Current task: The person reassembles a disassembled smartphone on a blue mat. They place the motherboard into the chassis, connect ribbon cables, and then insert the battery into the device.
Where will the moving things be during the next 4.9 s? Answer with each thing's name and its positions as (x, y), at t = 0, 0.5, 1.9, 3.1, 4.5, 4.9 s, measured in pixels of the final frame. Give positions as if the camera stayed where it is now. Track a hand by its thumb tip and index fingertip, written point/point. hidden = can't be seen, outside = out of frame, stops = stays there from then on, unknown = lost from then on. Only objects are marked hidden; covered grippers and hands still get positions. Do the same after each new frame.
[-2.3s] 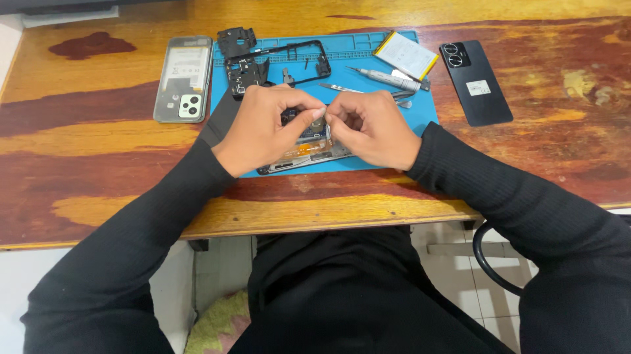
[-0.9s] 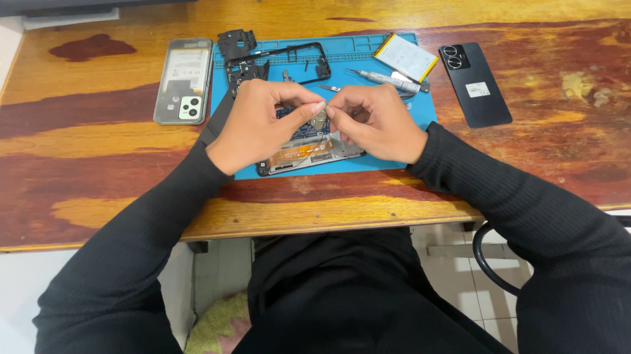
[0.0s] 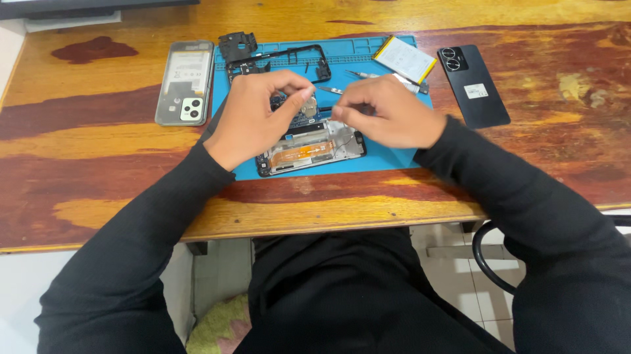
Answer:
thin antenna cable: (345, 141) (341, 146) (317, 145) (320, 147) stops
left hand: (306, 93)/(309, 89) (305, 89)/(311, 85) (309, 108)/(308, 102) (310, 111)/(311, 104) (309, 115)/(310, 110) (312, 116)/(312, 109)
right hand: (336, 116)/(341, 119) (343, 141)/(344, 138) (325, 116)/(321, 122) stops

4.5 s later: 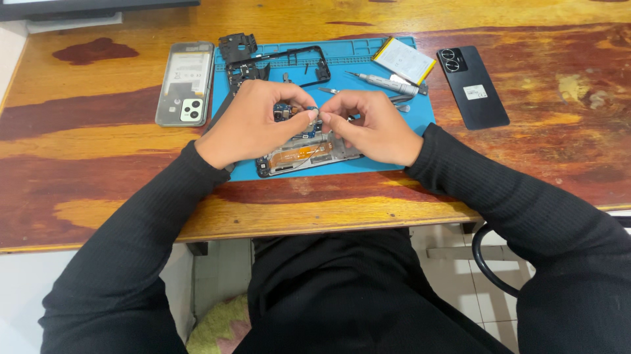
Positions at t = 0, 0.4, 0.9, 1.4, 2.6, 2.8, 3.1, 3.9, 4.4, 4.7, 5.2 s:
thin antenna cable: (320, 149) (321, 149) (320, 149) (320, 147) (319, 148) (318, 148) (324, 145) (329, 142) (334, 147) (331, 148) (317, 151)
left hand: (309, 117)/(310, 112) (312, 118)/(312, 111) (313, 118)/(314, 115) (314, 118)/(316, 113) (314, 113)/(315, 106) (315, 115)/(317, 107) (319, 114)/(317, 107) (314, 109)/(314, 101) (314, 108)/(313, 104) (312, 109)/(311, 104) (311, 105)/(310, 98)
right hand: (325, 120)/(320, 122) (326, 119)/(321, 126) (327, 119)/(322, 125) (330, 117)/(326, 125) (330, 115)/(325, 123) (329, 116)/(324, 123) (331, 115)/(327, 121) (334, 109)/(329, 114) (348, 147)/(373, 147) (338, 147)/(343, 145) (326, 142)/(330, 138)

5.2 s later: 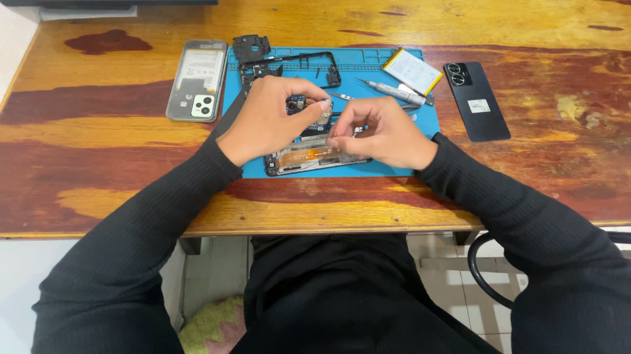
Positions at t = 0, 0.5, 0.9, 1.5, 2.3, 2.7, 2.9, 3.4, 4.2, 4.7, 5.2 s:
left hand: (325, 108)/(323, 101) (321, 103)/(320, 100) (321, 115)/(322, 107) (324, 121)/(327, 114) (328, 122)/(328, 118) (326, 121)/(326, 116) (327, 121)/(327, 115) (327, 116)/(329, 111) stops
right hand: (337, 145)/(341, 141) (337, 126)/(326, 129) (337, 126)/(335, 137) (336, 130)/(336, 141) (334, 132)/(332, 139) (334, 130)/(333, 141) (334, 132)/(331, 138) (338, 121)/(335, 129) (341, 123)/(340, 127) (340, 122)/(339, 127) (344, 117)/(340, 124)

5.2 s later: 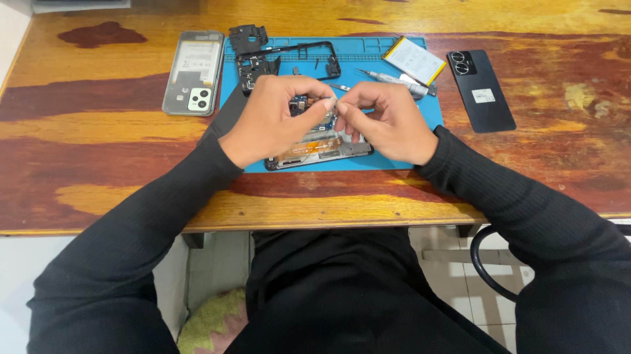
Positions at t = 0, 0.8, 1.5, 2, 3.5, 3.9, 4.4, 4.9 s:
left hand: (327, 106)/(327, 104) (331, 98)/(334, 97) (329, 98)/(329, 88) stops
right hand: (341, 109)/(338, 117) (345, 103)/(339, 109) (342, 111)/(336, 111) (343, 110)/(337, 113) (346, 103)/(342, 107) (345, 102)/(338, 104) (341, 115)/(333, 117) (340, 111)/(333, 118)

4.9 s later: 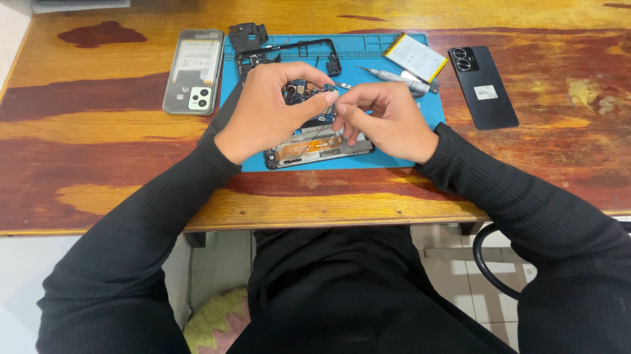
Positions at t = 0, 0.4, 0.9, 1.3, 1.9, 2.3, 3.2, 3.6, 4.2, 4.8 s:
thin antenna cable: (312, 140) (314, 140) (316, 139) (316, 140) (320, 138) (319, 138) (315, 141) (316, 139) (316, 138) (328, 139)
left hand: (330, 100)/(328, 89) (331, 102)/(327, 90) (331, 101)/(326, 91) (330, 100)/(326, 91) (330, 99)/(327, 92) (332, 103)/(331, 87) (330, 108)/(328, 91) (330, 106)/(328, 89) (329, 106)/(328, 88) (330, 115)/(331, 76)

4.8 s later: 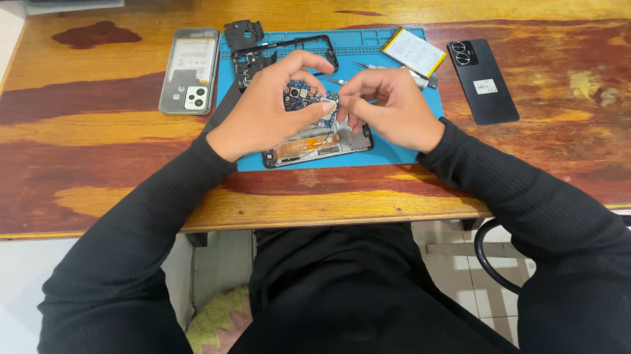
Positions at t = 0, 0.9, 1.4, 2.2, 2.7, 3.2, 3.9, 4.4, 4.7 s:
blue phone motherboard: (311, 103) (309, 103) (310, 104) (312, 106) (312, 108) (315, 109) (330, 126) (344, 126) (347, 127)
left hand: (328, 111)/(329, 72) (327, 104)/(324, 89) (325, 105)/(325, 93) (325, 107)/(325, 96) (323, 109)/(325, 100) (334, 109)/(335, 89) (341, 146)/(337, 76) (334, 140)/(336, 89) (331, 146)/(334, 100)
right hand: (345, 102)/(340, 104) (342, 102)/(334, 107) (342, 104)/(334, 110) (341, 106)/(337, 112) (341, 107)/(337, 115) (345, 104)/(344, 113) (343, 129)/(340, 113) (355, 131)/(329, 95) (359, 131)/(342, 98)

